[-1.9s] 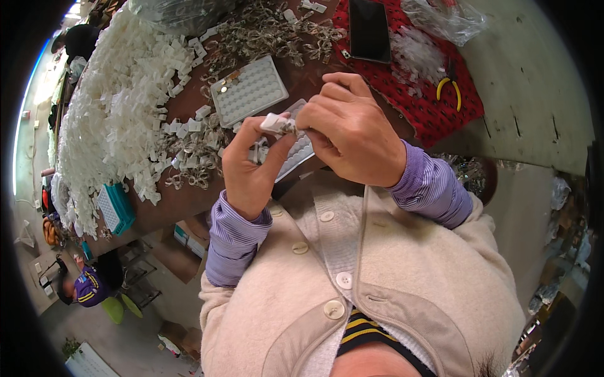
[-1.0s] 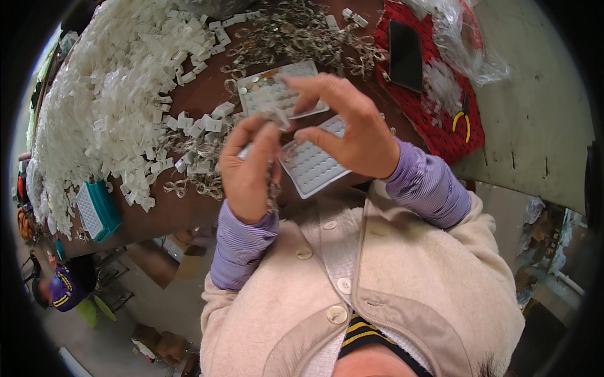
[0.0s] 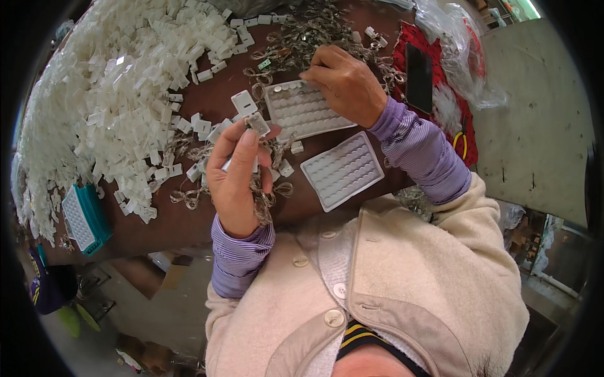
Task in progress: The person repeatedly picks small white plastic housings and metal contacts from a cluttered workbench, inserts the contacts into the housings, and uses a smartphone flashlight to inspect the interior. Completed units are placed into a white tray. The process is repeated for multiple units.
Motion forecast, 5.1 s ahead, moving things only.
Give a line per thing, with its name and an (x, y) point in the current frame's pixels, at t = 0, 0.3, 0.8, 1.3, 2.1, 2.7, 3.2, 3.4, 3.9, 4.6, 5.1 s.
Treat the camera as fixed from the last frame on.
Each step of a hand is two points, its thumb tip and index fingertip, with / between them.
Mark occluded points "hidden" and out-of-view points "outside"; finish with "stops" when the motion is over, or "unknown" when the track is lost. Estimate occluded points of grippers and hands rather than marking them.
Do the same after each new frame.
white plastic housing: (250, 111) (267, 102) (257, 105) (286, 110) (279, 115) (334, 129) (370, 149) (371, 155) (404, 166) (397, 146) (426, 156)
bunch of wire light strings with white housings: (261, 196) (277, 193) (266, 194) (287, 203) (282, 199) (307, 214) (332, 213) (331, 218) (378, 204) (363, 195) (394, 194)
left hand: (246, 134)/(253, 116) (261, 124)/(269, 108) (249, 129)/(259, 111) (287, 142)/(280, 118) (279, 137)/(284, 127) (334, 158)/(325, 138) (359, 160)/(360, 148) (363, 168)/(361, 153) (401, 164)/(398, 169) (394, 150)/(396, 137) (428, 158)/(424, 148)
right hand: (320, 82)/(309, 78) (326, 81)/(324, 79) (312, 85)/(307, 82) (317, 125)/(324, 118) (319, 100)/(314, 91) (343, 147)/(349, 135) (378, 152)/(385, 138) (380, 155)/(391, 148) (402, 180)/(416, 178) (438, 133)/(437, 130) (448, 139)/(447, 140)

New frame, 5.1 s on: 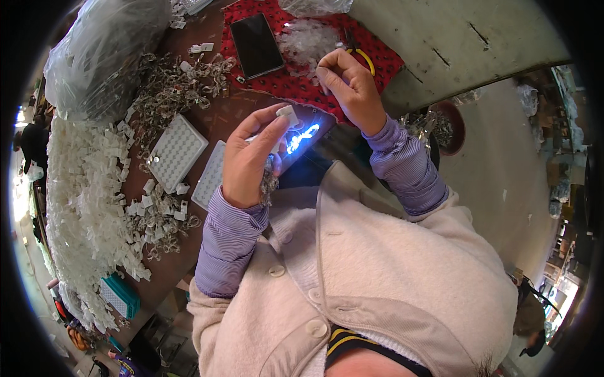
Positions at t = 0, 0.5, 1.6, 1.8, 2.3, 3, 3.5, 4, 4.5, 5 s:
white plastic housing: (287, 115) (267, 112) (199, 173) hidden hidden hidden hidden hidden hidden hidden
bunch of wire light strings with white housings: (269, 179) (257, 179) (202, 199) (213, 190) (211, 161) (217, 163) (213, 167) (203, 178) (211, 198) (154, 206)
coiled wire light string with metal contact: (246, 140) (246, 140) (246, 140) (232, 108) (212, 137) (227, 133) (221, 141) (220, 163) (200, 186) (175, 185)
left hand: (281, 119)/(286, 108) (262, 118)/(276, 105) (178, 158)/(195, 156) (200, 143)/(204, 146) (229, 143)/(221, 139) (226, 143)/(218, 144) (218, 149)/(212, 150) (217, 161)/(212, 147) (220, 179)/(209, 166) (153, 194)/(140, 198)
right hand: (318, 73)/(320, 75) (294, 103)/(297, 93) (272, 122)/(273, 117) (265, 104)/(261, 99) (238, 138)/(238, 134) (254, 140)/(251, 135) (251, 147)/(247, 141) (234, 158)/(234, 156) (230, 165)/(225, 167) (208, 163)/(204, 162)

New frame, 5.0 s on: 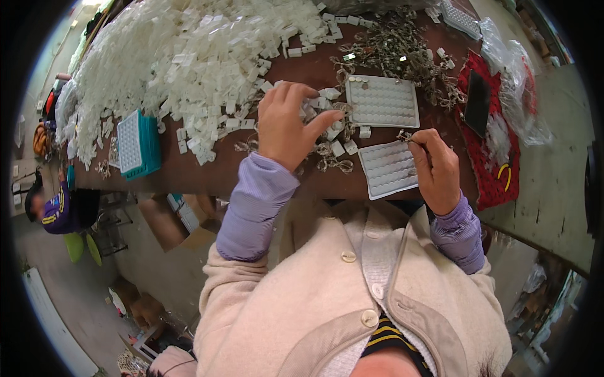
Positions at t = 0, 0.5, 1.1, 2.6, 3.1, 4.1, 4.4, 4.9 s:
coiled wire light string with metal contact: (405, 138) (428, 150) (389, 150) (349, 114) (339, 118) (342, 114) (343, 115) hidden
white plastic housing: hidden (300, 40) (384, 137) (326, 78) (319, 83) (325, 87) (328, 87) (370, 115)
left hand: (331, 104)/(309, 92) (300, 53)/(298, 46) (382, 156)/(379, 134) (320, 94)/(331, 92) (304, 95)/(318, 88) (319, 104)/(325, 95) (326, 107)/(327, 93) (375, 123)/(374, 111)
right hand: (415, 145)/(416, 142) (429, 155)/(430, 152) (400, 162)/(400, 162) (372, 91)/(375, 84) (371, 85)/(369, 81) (370, 81)/(365, 74) (362, 85)/(357, 79) (386, 117)/(393, 105)

